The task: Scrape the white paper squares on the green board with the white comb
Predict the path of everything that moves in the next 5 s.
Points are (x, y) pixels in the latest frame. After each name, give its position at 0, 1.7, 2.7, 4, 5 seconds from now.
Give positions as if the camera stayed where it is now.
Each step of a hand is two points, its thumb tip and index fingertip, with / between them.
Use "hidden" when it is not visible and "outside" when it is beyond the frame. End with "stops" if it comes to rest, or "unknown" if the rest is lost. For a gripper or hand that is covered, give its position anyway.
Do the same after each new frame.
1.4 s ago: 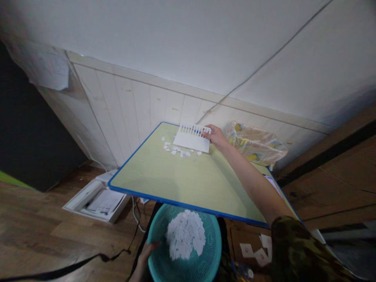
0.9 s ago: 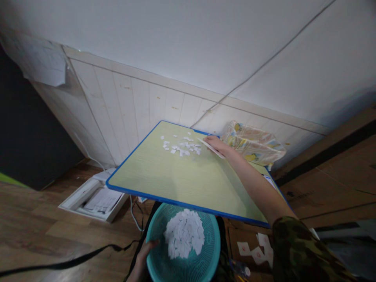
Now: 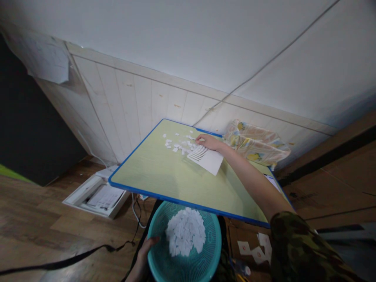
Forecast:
white plastic comb: (206, 158) (202, 148) (177, 116) (174, 130) (180, 139)
teal plastic basket: (184, 241) (184, 233) stops
right hand: (197, 143)/(196, 143) (194, 139)/(193, 140) (184, 113)/(187, 113) (186, 130)/(181, 128) (195, 139)/(190, 138)

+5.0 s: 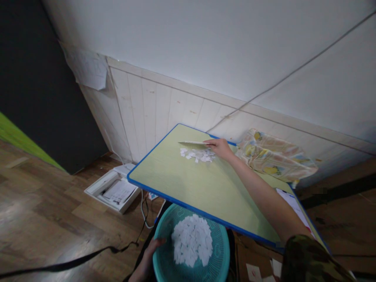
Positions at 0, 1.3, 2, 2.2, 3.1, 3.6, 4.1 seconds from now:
white plastic comb: (194, 144) (239, 160) (254, 170) (249, 175) (247, 186) (250, 188) (249, 189)
teal plastic basket: (192, 243) (191, 253) (193, 254) (195, 263) (210, 269) (210, 274) hidden
left hand: (165, 238)/(169, 234) (168, 238)/(171, 239) (169, 243)/(171, 243) (169, 245)/(170, 247) (177, 245)/(179, 249) (177, 244)/(180, 249) unknown
right hand: (209, 145)/(203, 143) (252, 156)/(250, 153) (269, 162)/(266, 161) (263, 165)/(259, 163) (259, 175)/(252, 171) stops

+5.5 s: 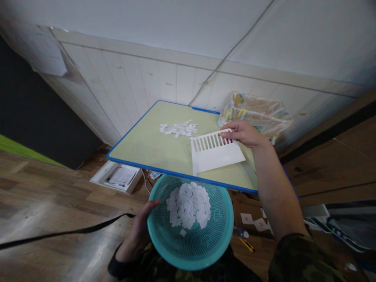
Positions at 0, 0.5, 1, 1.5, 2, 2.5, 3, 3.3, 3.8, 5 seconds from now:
white plastic comb: (216, 151) (219, 151) (217, 152) (208, 141) (214, 141) (189, 159) (203, 153) (209, 137) (208, 145) (208, 177)
teal plastic basket: (190, 221) (191, 221) (191, 222) (191, 222) (190, 222) (186, 220) (184, 220) (184, 218) (182, 218) (180, 215)
right hand: (222, 137)/(219, 137) (225, 136)/(221, 135) (224, 138)/(220, 138) (220, 132)/(219, 128) (224, 132)/(223, 128) (205, 168)/(197, 156) (224, 172)/(210, 158) (223, 149)/(218, 139) (223, 148)/(218, 141) (236, 188)/(228, 180)

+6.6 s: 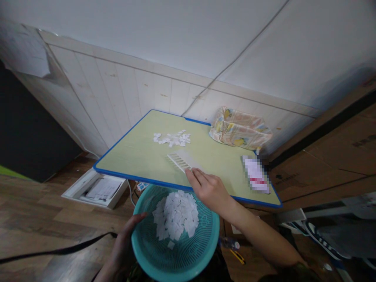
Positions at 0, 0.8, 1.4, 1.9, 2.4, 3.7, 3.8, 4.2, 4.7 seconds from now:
white plastic comb: (185, 164) (167, 186) (202, 151) (193, 144) (205, 151) (196, 152) (195, 152) (198, 157) (204, 166)
teal plastic basket: (176, 232) (175, 232) (175, 232) (171, 230) (170, 229) stops
right hand: (196, 182)/(188, 173) (183, 211)/(174, 199) (215, 164)/(209, 155) (204, 148)/(199, 142) (216, 152)/(213, 146) (209, 151)/(206, 146) (209, 152)/(206, 147) (214, 154)/(210, 148) (220, 163)/(216, 157)

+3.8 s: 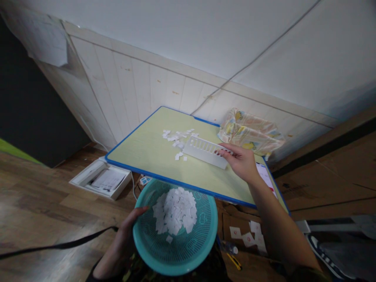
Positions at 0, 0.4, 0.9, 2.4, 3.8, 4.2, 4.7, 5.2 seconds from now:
white plastic comb: (206, 152) (209, 157) (214, 167) (202, 157) (198, 165) (198, 174) (199, 175) (205, 167)
teal plastic basket: (176, 226) (176, 225) (175, 224) (174, 222) (172, 220) stops
left hand: (150, 209)/(156, 207) (150, 209)/(155, 207) (150, 208)/(155, 207) (146, 208)/(152, 208) (144, 208)/(148, 208) stops
right hand: (221, 153)/(217, 147) (225, 155)/(222, 149) (231, 165)/(227, 159) (218, 156)/(214, 150) (214, 165)/(209, 159) (217, 172)/(210, 168) (219, 175)/(213, 169) (224, 170)/(220, 163)

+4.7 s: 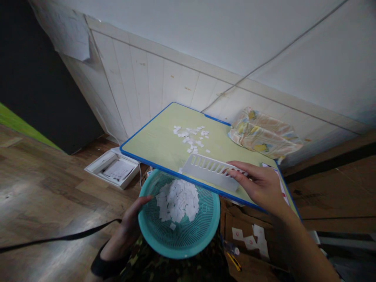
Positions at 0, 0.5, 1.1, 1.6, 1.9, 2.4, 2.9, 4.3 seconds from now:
white plastic comb: (211, 172) (218, 165) (215, 164) (212, 162) (214, 158) (212, 154) (229, 171) (231, 182)
right hand: (233, 173)/(227, 168) (238, 169)/(233, 162) (235, 169)/(230, 162) (233, 176)/(227, 167) (233, 165)/(228, 158) (230, 159)/(224, 153) (249, 173)/(242, 166) (253, 185)/(247, 178)

